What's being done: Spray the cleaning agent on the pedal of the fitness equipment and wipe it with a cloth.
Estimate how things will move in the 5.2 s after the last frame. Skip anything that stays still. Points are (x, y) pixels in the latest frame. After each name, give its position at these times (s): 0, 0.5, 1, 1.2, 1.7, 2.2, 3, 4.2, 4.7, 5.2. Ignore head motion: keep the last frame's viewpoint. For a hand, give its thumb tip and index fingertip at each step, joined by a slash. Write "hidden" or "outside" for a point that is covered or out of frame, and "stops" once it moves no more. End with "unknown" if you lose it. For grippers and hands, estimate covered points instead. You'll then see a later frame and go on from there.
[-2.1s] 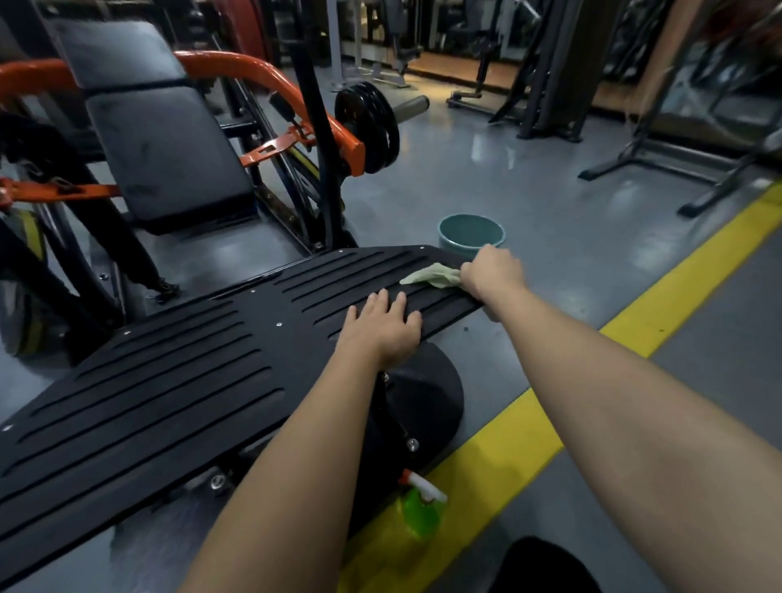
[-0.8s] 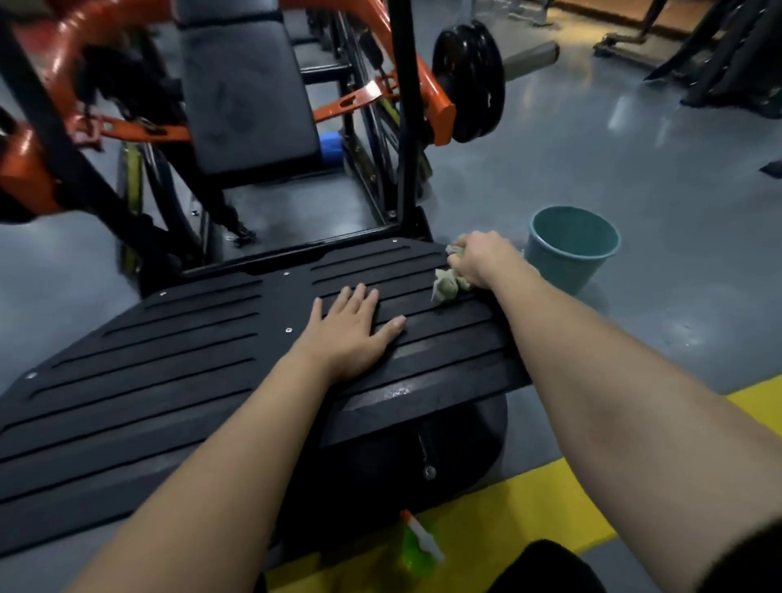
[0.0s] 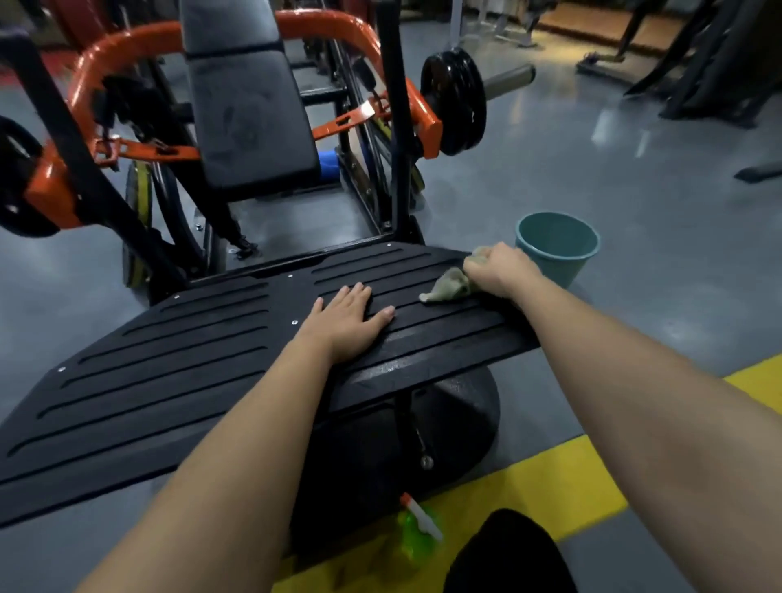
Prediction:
light green cloth: (452, 284) (466, 308) (446, 302) (435, 297) (426, 290) (423, 291) (441, 286) (405, 257) (447, 304) (440, 308)
right hand: (475, 266)/(480, 274) (504, 304)/(502, 314) (477, 289)/(486, 287) (448, 271)/(454, 268) (396, 255)/(418, 259) (426, 290)/(421, 297) (437, 300)/(438, 301) (404, 263)/(405, 269) (454, 317)/(445, 327) (430, 312)/(453, 309)

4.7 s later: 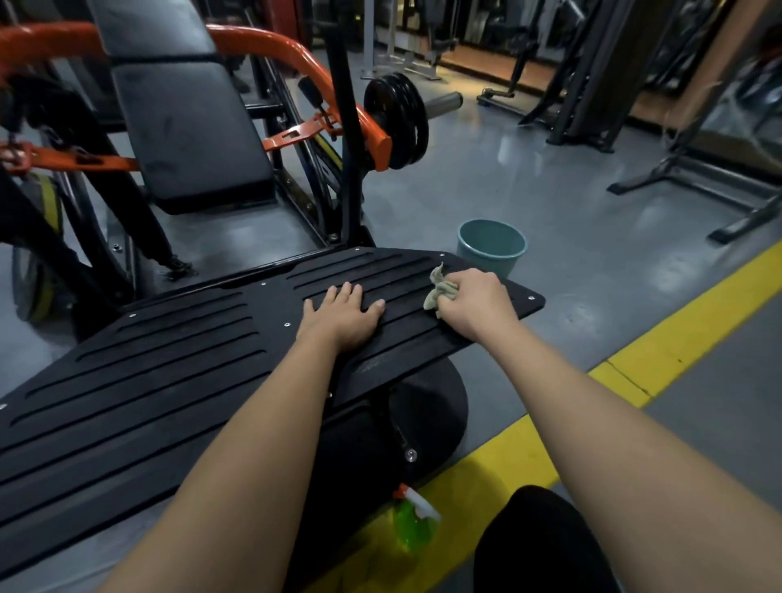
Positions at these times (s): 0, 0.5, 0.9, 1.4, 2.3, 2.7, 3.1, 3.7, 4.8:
light green cloth: (441, 290) (431, 295) (398, 260) (355, 236) (371, 260) (346, 248) (343, 249) (408, 289) (394, 279)
left hand: (380, 299)/(356, 283) (380, 300)/(357, 282) (380, 300)/(357, 282) (383, 299)/(358, 280) (382, 299)/(358, 281) (382, 300)/(357, 281) (384, 299)/(360, 280) (383, 302)/(358, 285) (331, 296)/(321, 289)
right hand: (448, 301)/(442, 310) (424, 300)/(443, 296) (384, 255)/(406, 257) (342, 228)/(360, 229) (371, 279)/(366, 262) (357, 257)/(353, 248) (351, 259)/(343, 248) (409, 300)/(412, 296) (388, 282)/(398, 282)

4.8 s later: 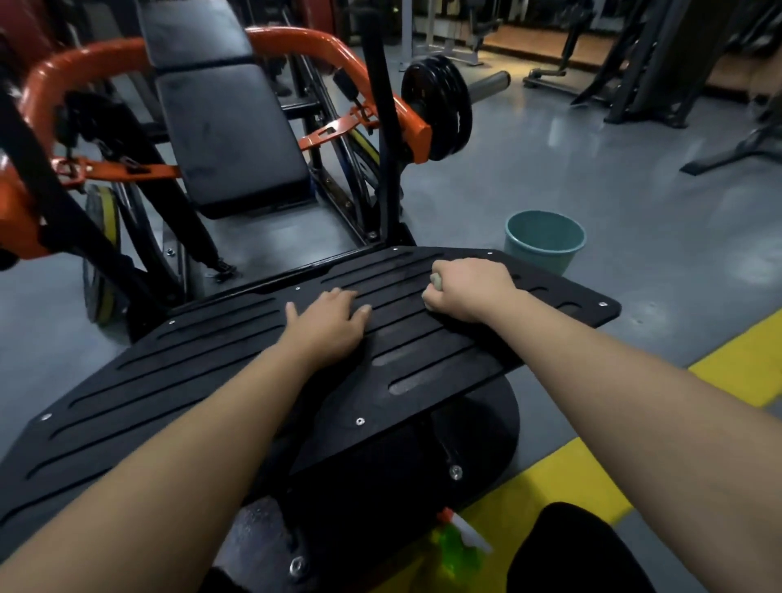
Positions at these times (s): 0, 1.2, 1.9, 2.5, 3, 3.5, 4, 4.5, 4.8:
light green cloth: (436, 282) (395, 294) (408, 247) (373, 260) (407, 340) (370, 302) (352, 291) (341, 275) (345, 273)
left hand: (366, 303)/(356, 294) (350, 311)/(318, 302) (343, 310)/(322, 299) stops
right hand: (429, 286)/(440, 285) (385, 303)/(399, 299) (353, 242)/(360, 239) (368, 261)/(382, 256) (393, 350)/(418, 343) (361, 313)/(377, 309) (334, 270)/(346, 272) (329, 256)/(348, 243) (342, 282)/(354, 263)

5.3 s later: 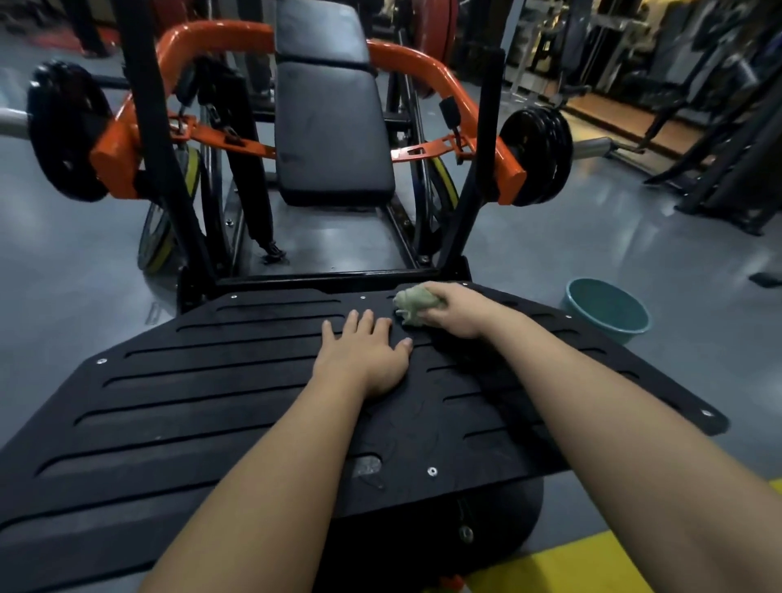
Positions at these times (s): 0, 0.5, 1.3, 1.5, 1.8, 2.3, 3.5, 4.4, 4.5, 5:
light green cloth: (417, 302) (394, 271) (438, 339) (479, 405) (503, 432) (419, 301) (430, 354) (402, 332) (396, 322) (388, 304)
right hand: (417, 317)/(410, 299) (404, 281)/(397, 269) (462, 352)/(440, 335) (521, 427)/(471, 403) (541, 456)/(492, 427) (422, 301)/(429, 291) (422, 335)/(437, 349) (380, 300)/(391, 304) (375, 289)/(381, 297) (382, 278)/(383, 287)

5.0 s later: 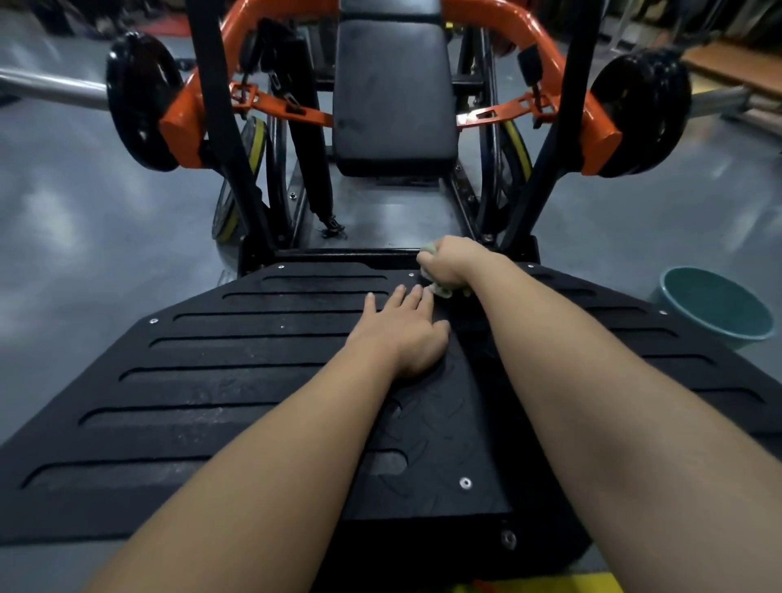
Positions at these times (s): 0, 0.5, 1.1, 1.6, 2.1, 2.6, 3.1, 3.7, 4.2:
light green cloth: (437, 284) (478, 322) (498, 391) (465, 344) (464, 336) (495, 374) (441, 328) (431, 312) (424, 301)
left hand: (441, 316)/(425, 283) (441, 316)/(426, 287) (440, 317)/(427, 290) (439, 315)/(427, 287) (441, 316)/(431, 288) (445, 318)/(430, 288) (361, 317)/(341, 290) stops
right hand: (431, 255)/(433, 264) (479, 306)/(499, 316) (470, 385)/(515, 415) (460, 294)/(477, 301) (454, 282)/(470, 284) (473, 373)/(501, 392) (430, 333)/(447, 352) (409, 256)/(412, 260) (413, 302)/(421, 320)

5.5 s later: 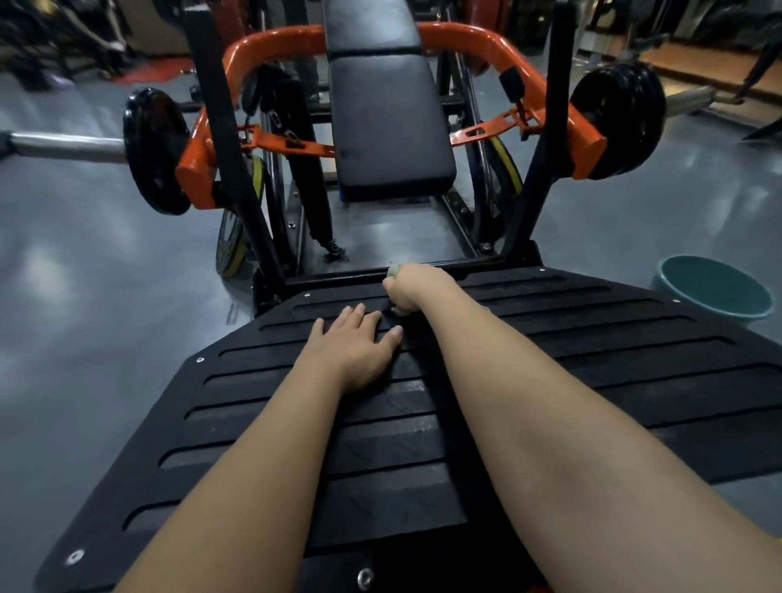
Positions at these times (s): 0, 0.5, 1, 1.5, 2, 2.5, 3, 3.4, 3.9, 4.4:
light green cloth: (396, 274) (419, 321) (488, 425) (421, 376) (385, 312) (396, 302) (398, 298) (394, 301) (423, 382) (383, 335)
left hand: (397, 330)/(377, 308) (393, 329)/(378, 305) (390, 330)/(376, 306) (381, 326)/(372, 301) (378, 324)/(361, 300) (377, 323)/(362, 303) (374, 324)/(361, 304) (376, 323)/(361, 303) (332, 314)/(330, 317) (280, 344)/(266, 322)
right hand: (392, 281)/(394, 284) (416, 310)/(433, 315) (480, 421)/(511, 458) (405, 331)/(433, 339) (380, 287)/(384, 286) (388, 278)/(399, 277) (394, 271)/(415, 276) (383, 297)/(403, 289) (389, 379)/(433, 381) (375, 324)/(400, 321)

